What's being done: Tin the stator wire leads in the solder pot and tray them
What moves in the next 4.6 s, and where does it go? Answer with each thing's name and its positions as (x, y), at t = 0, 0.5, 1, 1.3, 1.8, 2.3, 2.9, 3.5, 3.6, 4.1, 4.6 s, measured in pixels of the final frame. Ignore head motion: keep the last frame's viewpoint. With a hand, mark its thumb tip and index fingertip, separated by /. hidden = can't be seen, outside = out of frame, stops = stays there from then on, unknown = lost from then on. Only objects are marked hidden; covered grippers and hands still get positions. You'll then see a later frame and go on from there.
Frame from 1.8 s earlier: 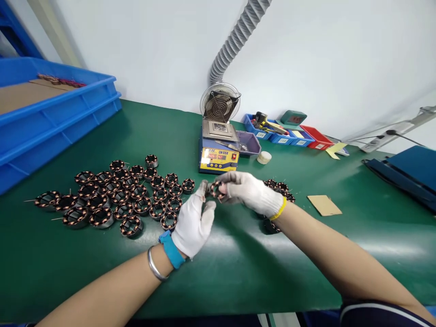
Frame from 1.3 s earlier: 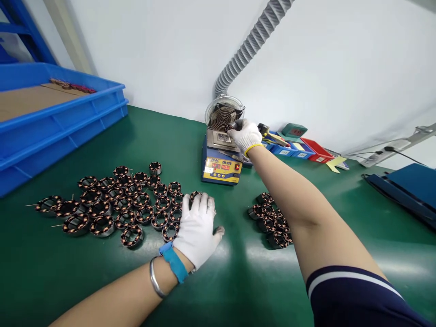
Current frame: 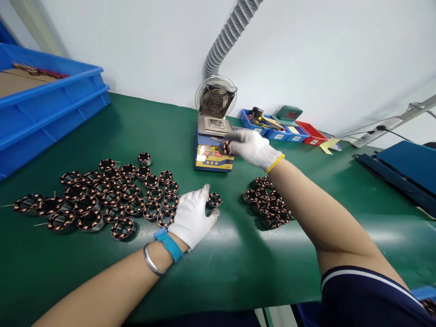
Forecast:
copper-wound black stator: (227, 147) (244, 186) stops
copper-wound black stator: (214, 201) (212, 200) (207, 201) (208, 201) (213, 202) (218, 204) (217, 209) (216, 224) (214, 222) (214, 223) (222, 212)
left hand: (213, 208)/(208, 186) (215, 207)/(210, 194) (212, 206)/(206, 194) (215, 207)/(206, 192) (212, 208)/(213, 200) (212, 201)/(207, 203) (221, 223)/(215, 195) (223, 220)/(218, 227) (221, 222)/(217, 223) (219, 225)/(216, 226) (224, 226)/(213, 194)
right hand: (229, 146)/(226, 140) (230, 198)/(224, 185) (238, 199)/(234, 200) (224, 203)/(218, 194) (217, 207)/(217, 189) (219, 207)/(221, 189) (232, 203)/(216, 196) (235, 218)/(226, 217) (240, 213)/(233, 210) (240, 225)/(233, 227) (228, 216)/(219, 197)

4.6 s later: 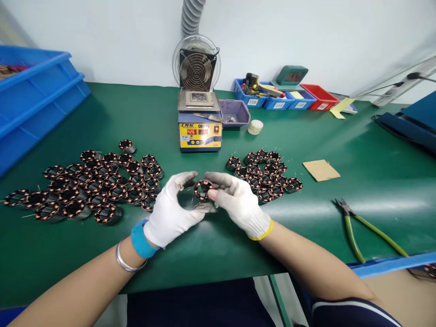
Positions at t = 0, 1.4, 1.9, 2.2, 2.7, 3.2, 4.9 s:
copper-wound black stator: (204, 190) (202, 66) (182, 162) (186, 172) (211, 86) (207, 91) (210, 65)
left hand: (207, 204)/(195, 174) (211, 207)/(211, 185) (196, 181)/(184, 162) (191, 181)/(183, 159) (204, 190)/(192, 165) (205, 191)/(195, 166) (205, 193)/(200, 169)
right hand: (205, 193)/(202, 176) (201, 73)/(205, 70) (180, 163)/(185, 146) (185, 165)/(189, 172) (207, 83)/(211, 87) (205, 93)/(210, 91) (214, 84)/(213, 78)

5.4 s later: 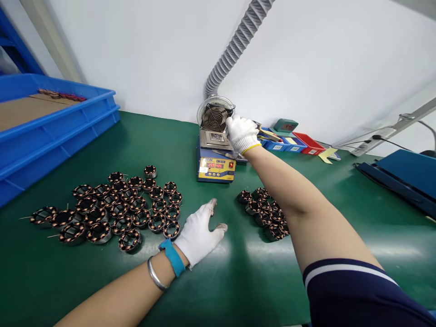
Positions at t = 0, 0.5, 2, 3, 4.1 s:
copper-wound black stator: (231, 155) (231, 194) (246, 195) (246, 195) hidden
copper-wound black stator: (171, 229) (171, 229) (202, 206) (217, 208) (227, 187)
left hand: (221, 225)/(216, 200) (225, 238)/(220, 213) (212, 215)/(195, 183) (207, 217)/(206, 224) (211, 213)/(209, 217)

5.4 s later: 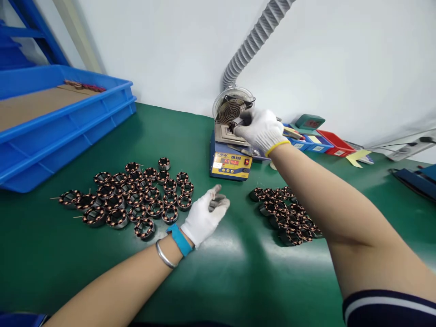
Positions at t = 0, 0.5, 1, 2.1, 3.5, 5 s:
copper-wound black stator: (236, 125) (215, 187) (238, 134) (237, 122) hidden hidden
copper-wound black stator: (185, 202) (185, 202) (185, 202) (195, 199) (210, 206) (230, 200)
left hand: (227, 203)/(222, 188) (217, 200)/(209, 177) (229, 211)/(225, 185) (229, 224)/(224, 199) (212, 212)/(208, 188) (198, 182)/(206, 198)
right hand: (236, 128)/(239, 122) (215, 192)/(212, 181) (237, 137)/(236, 131) (234, 128)/(238, 121) (220, 216)/(219, 199) (229, 203)/(231, 188)

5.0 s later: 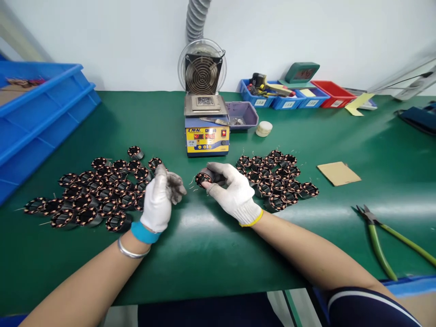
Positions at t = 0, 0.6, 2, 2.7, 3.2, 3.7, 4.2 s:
copper-wound black stator: (204, 178) (212, 76) (186, 167) (206, 76) (209, 76) (208, 85) (207, 95)
left hand: (161, 166)/(178, 181) (207, 186)/(207, 181) (188, 177)/(188, 162) (200, 184)/(184, 161) (203, 186)/(190, 162) (202, 186)/(191, 163) (200, 183)/(187, 160)
right hand: (204, 182)/(206, 165) (210, 88)/(213, 79) (185, 162)/(188, 167) (203, 87)/(208, 88) (202, 83)/(211, 87) (200, 90)/(211, 88) (208, 86)/(208, 94)

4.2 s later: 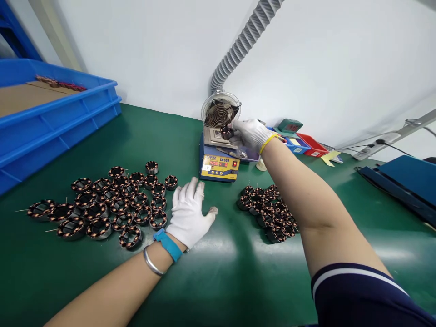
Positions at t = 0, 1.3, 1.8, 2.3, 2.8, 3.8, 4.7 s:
copper-wound black stator: (228, 132) (237, 132) (235, 122) (234, 123) (232, 158) (241, 193) (241, 193)
copper-wound black stator: hidden (195, 196) (195, 196) (195, 197) (197, 199) (210, 215) (220, 204)
left hand: (211, 205)/(202, 182) (208, 201)/(199, 183) (208, 204)/(201, 187) (206, 202)/(194, 182) (201, 202)/(192, 177) (215, 221)/(215, 200) (199, 196)/(202, 206)
right hand: (230, 125)/(228, 130) (236, 131)/(238, 133) (224, 126)/(234, 126) (228, 127)/(234, 126) (230, 158)/(227, 156) (212, 215)/(214, 205) (221, 209)/(225, 196)

